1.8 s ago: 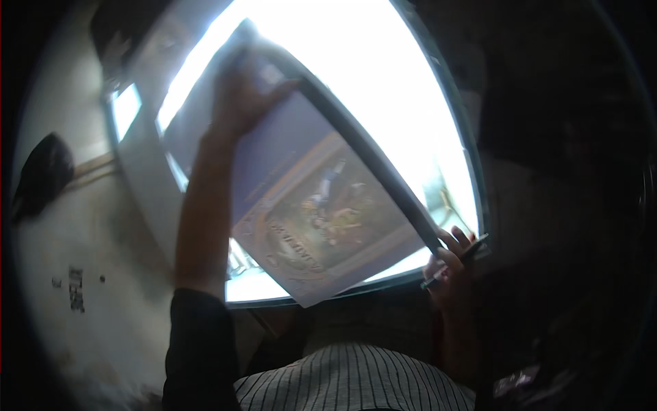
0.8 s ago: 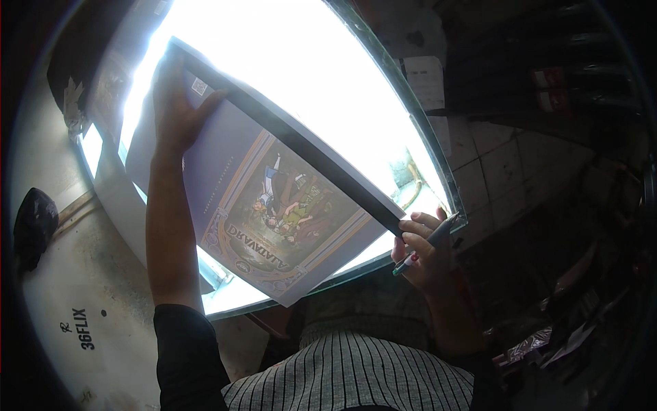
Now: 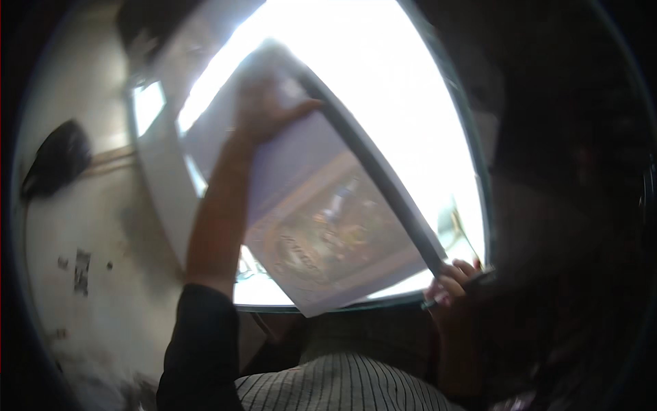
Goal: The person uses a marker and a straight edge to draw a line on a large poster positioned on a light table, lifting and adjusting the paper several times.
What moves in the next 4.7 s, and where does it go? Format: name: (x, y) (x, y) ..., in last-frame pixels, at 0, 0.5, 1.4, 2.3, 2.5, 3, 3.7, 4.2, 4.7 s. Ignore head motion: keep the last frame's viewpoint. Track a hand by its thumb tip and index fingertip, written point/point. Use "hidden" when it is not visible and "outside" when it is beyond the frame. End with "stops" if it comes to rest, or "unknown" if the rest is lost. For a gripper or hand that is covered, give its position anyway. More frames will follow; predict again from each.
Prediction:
long black straight edge: (368, 159) (371, 146) (372, 144) (371, 165) (366, 161) (364, 135) (367, 136) (369, 136) (364, 142)
black marker with pink label: (458, 289) (464, 287) (464, 285) (461, 289) (459, 284) (367, 35) (302, 0) (362, 52) (440, 262)
right hand: (434, 278)/(444, 275) (445, 277)/(452, 275) (446, 274)/(452, 274) (435, 279)/(447, 276) (428, 277)/(443, 273) (347, 43)/(352, 26) (277, 15)/(284, 16) (328, 70)/(339, 67) (410, 253)/(413, 241)

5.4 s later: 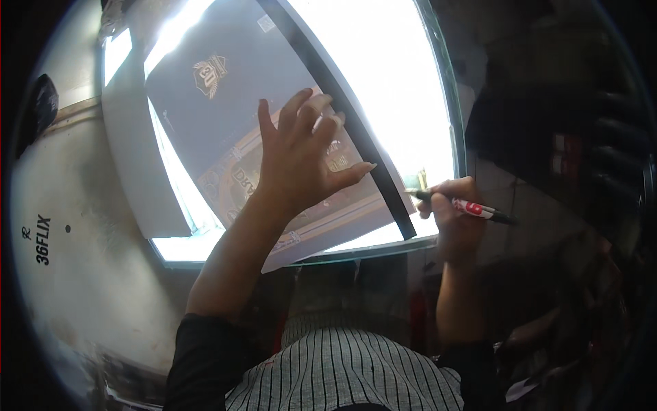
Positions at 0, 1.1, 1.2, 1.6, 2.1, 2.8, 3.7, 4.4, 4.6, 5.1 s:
purple illustrated poster: (251, 128) (251, 128) (251, 128) (251, 128) (255, 124) (313, 105) (322, 105) stops
long black straight edge: (347, 115) (351, 107) (352, 103) (361, 105) (355, 99) (429, 87) (348, 126) (358, 124) (347, 123) (346, 123)
black marker with pink label: (462, 206) (427, 157) (402, 97) (358, 3) (469, 210) (479, 257) (455, 254) (449, 250) stops
left hand: (369, 162)/(338, 121) (387, 178)/(344, 104) (387, 180)/(347, 104) (389, 175)/(353, 104) (343, 143)/(284, 105) (308, 183)/(316, 131) (283, 84)/(248, 53) unknown
right hand: (427, 196)/(429, 189) (401, 162)/(404, 159) (377, 123)/(389, 111) (330, 3)/outside (425, 210)/(477, 175) (463, 240)/(482, 229) (438, 240)/(451, 225) (429, 239)/(443, 224) stops

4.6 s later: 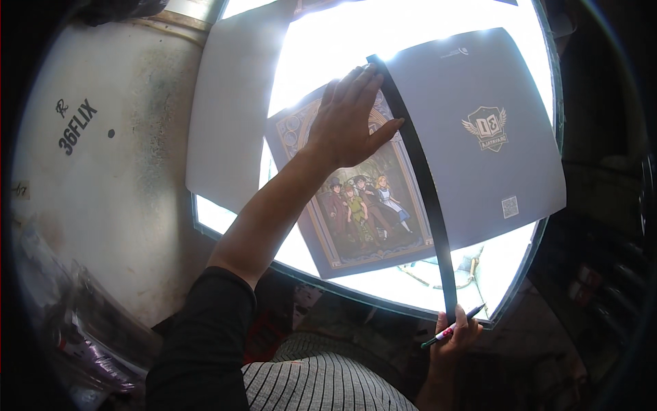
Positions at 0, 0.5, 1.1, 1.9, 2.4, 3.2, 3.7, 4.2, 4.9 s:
long black straight edge: (430, 189) (430, 189) (429, 189) (425, 203) (422, 202) (428, 204) (423, 187) stops
left hand: (398, 120)/(378, 72) (399, 121)/(378, 71) (398, 121)/(378, 72) (395, 136)/(381, 67) (394, 136)/(379, 68) (394, 136)/(379, 67) (400, 153)/(370, 68) stops

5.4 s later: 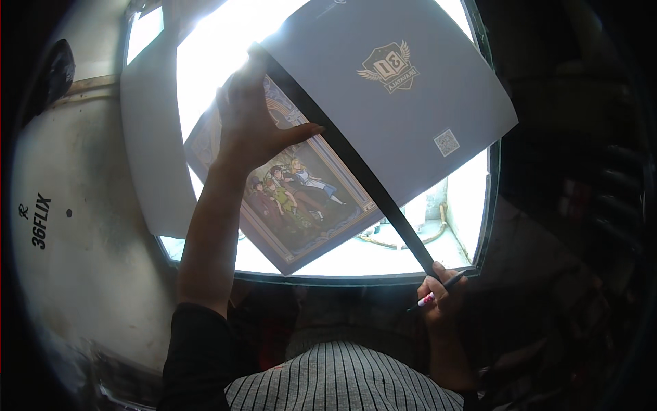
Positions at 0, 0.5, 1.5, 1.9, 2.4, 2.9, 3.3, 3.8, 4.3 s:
long black straight edge: (354, 162) (356, 163) (347, 147) (356, 150) (361, 156) (341, 160) (352, 159) stops
black marker with pink label: (435, 293) (437, 294) (303, 24) (325, 48) (464, 290) (427, 290) stops
left hand: (317, 128)/(264, 52) (320, 129)/(267, 52) (329, 125)/(266, 53) (332, 127)/(270, 55) (326, 120)/(273, 48) (308, 116)/(263, 58) unknown
right hand: (424, 281)/(429, 277) (427, 281)/(431, 279) (274, 35)/(278, 29) (296, 54)/(302, 53) (443, 277)/(452, 265) (420, 283)/(419, 274) (428, 281)/(424, 273) stops

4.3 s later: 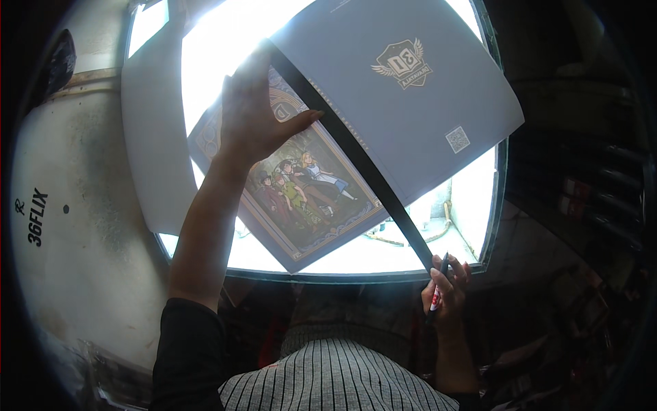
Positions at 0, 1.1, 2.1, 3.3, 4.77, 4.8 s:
black marker with pink label: (437, 290) (441, 287) (441, 288) (323, 44) (444, 283) (446, 284)
right hand: (436, 278)/(433, 269) (436, 279)/(434, 269) (436, 279)/(433, 271) (297, 46)/(304, 41) (431, 284)/(436, 265) (432, 284)/(438, 266)

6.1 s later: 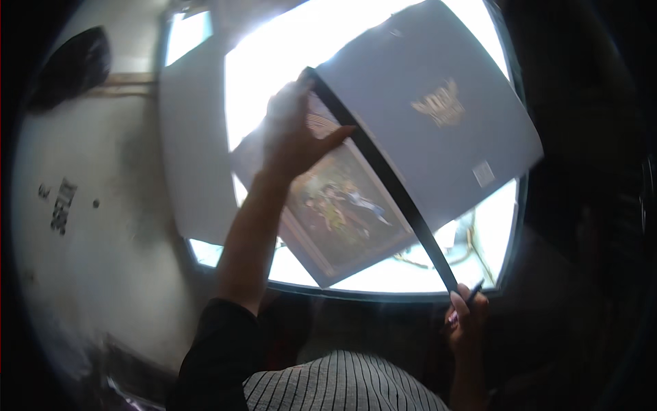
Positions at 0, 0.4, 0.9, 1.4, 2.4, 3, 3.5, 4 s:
purple illustrated poster: (378, 150) (378, 150) (378, 150) (378, 150) (378, 150) (378, 150) (385, 149) (354, 19)
long black straight edge: (392, 183) (391, 187) (390, 186) (389, 184) (397, 183) (398, 189) (396, 179) (451, 174)
black marker with pink label: (463, 306) (460, 309) (460, 307) (462, 308) (359, 67) (490, 314) (464, 304) (477, 312)
left hand: (347, 128)/(310, 72) (357, 140)/(318, 74) (356, 142)/(316, 72) (353, 144)/(318, 72) (366, 148)/(313, 77) (350, 141)/(305, 76) (319, 121)/(293, 83) (331, 15)/outside
right hand: (457, 305)/(454, 292) (452, 306)/(451, 293) (452, 307)/(451, 293) (452, 308)/(451, 293) (334, 71)/(337, 64) (470, 311)/(477, 300) (457, 307)/(463, 290) (467, 303)/(474, 299)

